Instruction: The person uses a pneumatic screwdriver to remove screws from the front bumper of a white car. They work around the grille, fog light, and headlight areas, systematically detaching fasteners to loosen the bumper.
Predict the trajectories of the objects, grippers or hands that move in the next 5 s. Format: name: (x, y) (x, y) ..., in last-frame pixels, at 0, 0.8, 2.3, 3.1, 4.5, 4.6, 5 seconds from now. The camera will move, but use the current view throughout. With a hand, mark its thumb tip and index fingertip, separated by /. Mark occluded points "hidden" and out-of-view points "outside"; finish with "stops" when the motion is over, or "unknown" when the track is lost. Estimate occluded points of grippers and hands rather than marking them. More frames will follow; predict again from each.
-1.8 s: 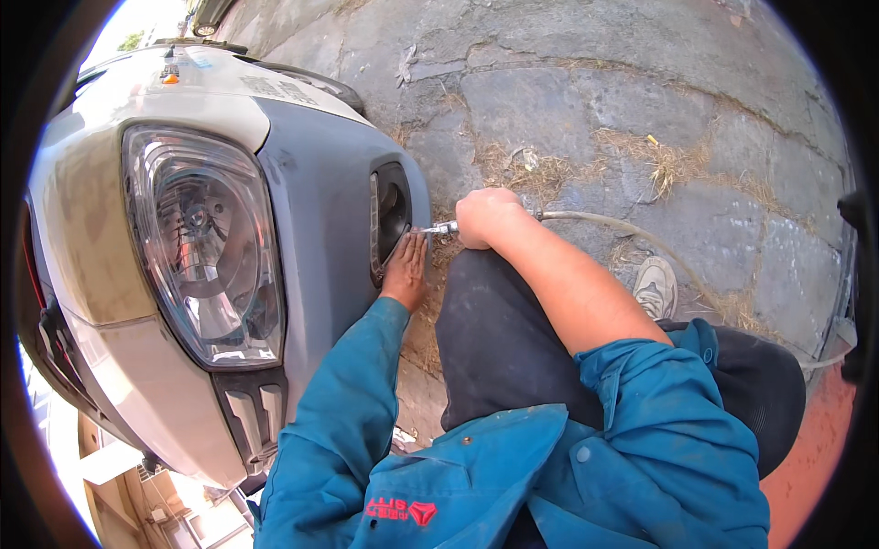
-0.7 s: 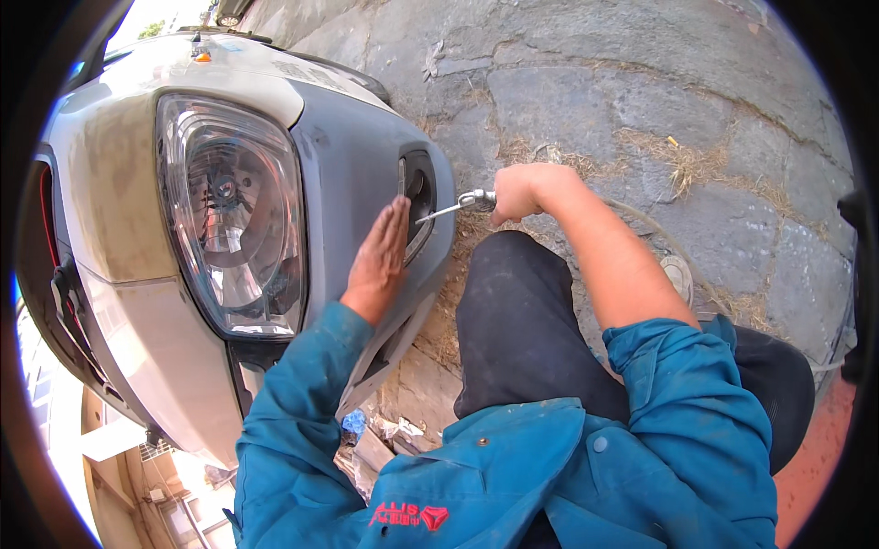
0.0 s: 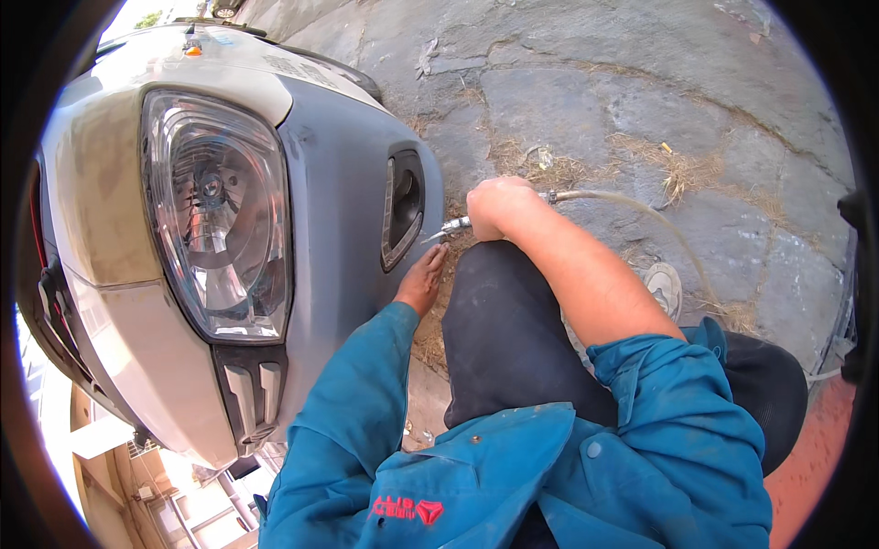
metal pneumatic air gun with hose: (459, 224) (437, 160) (409, 333) (401, 347) (406, 335) (416, 326) (433, 301)
left hand: (431, 282)/(443, 257) (373, 276)/(377, 233) (418, 360)/(377, 353) (406, 390)/(380, 363) (376, 410)/(355, 391) (398, 399)/(378, 380) (436, 326)/(414, 325)
right hand: (493, 228)/(488, 220) (459, 197)/(478, 186) (428, 320)/(433, 318) (424, 332)/(426, 327) (421, 322)/(425, 320) (430, 312)/(435, 309) (449, 288)/(453, 284)

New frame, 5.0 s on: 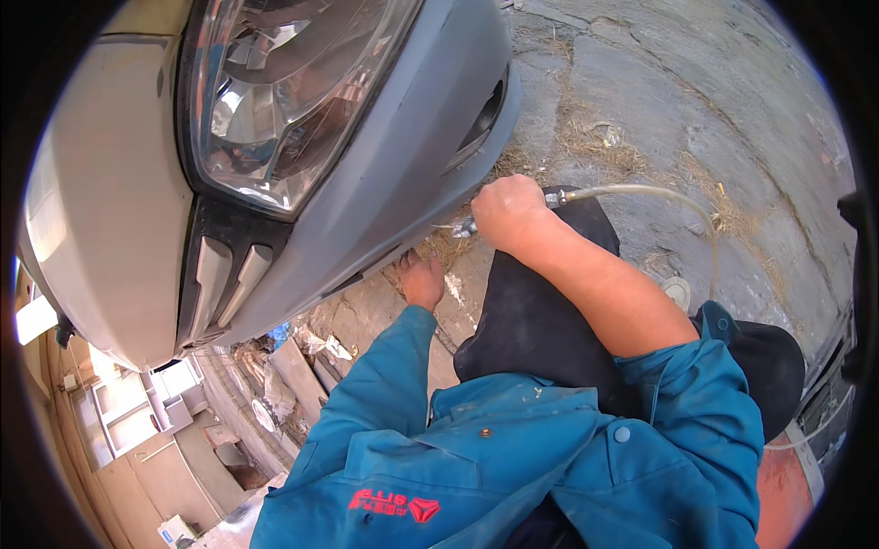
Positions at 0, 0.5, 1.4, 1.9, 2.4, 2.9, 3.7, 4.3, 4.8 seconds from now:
metal pneumatic air gun with hose: (466, 228) (491, 211) (542, 157) (537, 159) (609, 161) (609, 126) (614, 149) (609, 179) (586, 51)
left hand: (436, 255)/(409, 246) (447, 214)/(454, 219) (469, 198)/(465, 183) (441, 220)/(466, 192) (502, 98)/(499, 57) (479, 26)/(450, 7) (493, 66)/(475, 45) (450, 196)/(451, 180) (396, 248)/(385, 241)
right hand: (492, 220)/(493, 217) (523, 205)/(524, 203) (572, 174)/(568, 167) (571, 176)/(564, 172) (631, 194)/(622, 192) (629, 163)/(617, 163) (629, 182)/(620, 186) (618, 211)/(618, 214) (578, 87)/(599, 102)

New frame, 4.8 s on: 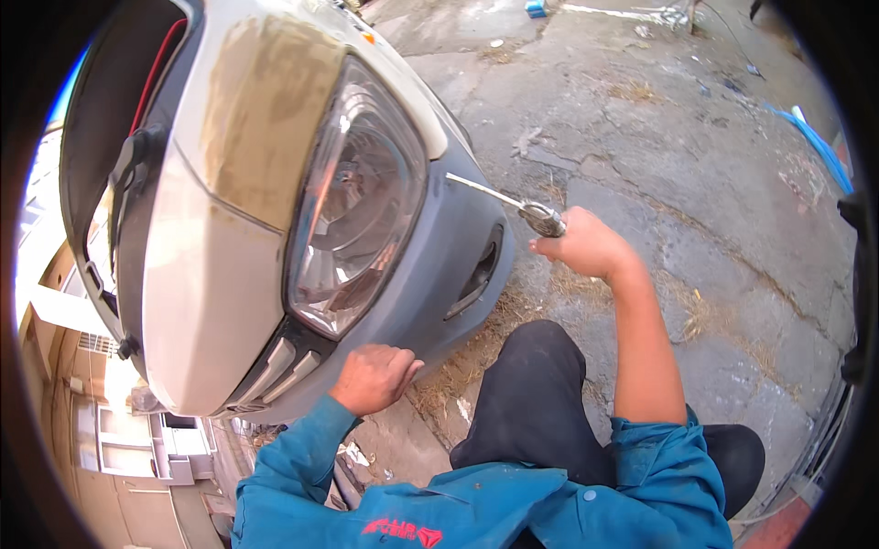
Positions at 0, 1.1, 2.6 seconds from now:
metal pneumatic air gun with hose: (541, 218) (474, 122) (224, 287)
left hand: (408, 368)/(401, 363) (234, 288)/(225, 237) outside
right hand: (534, 250)/(554, 256) (456, 134)/(486, 152) (225, 319)/(247, 297)

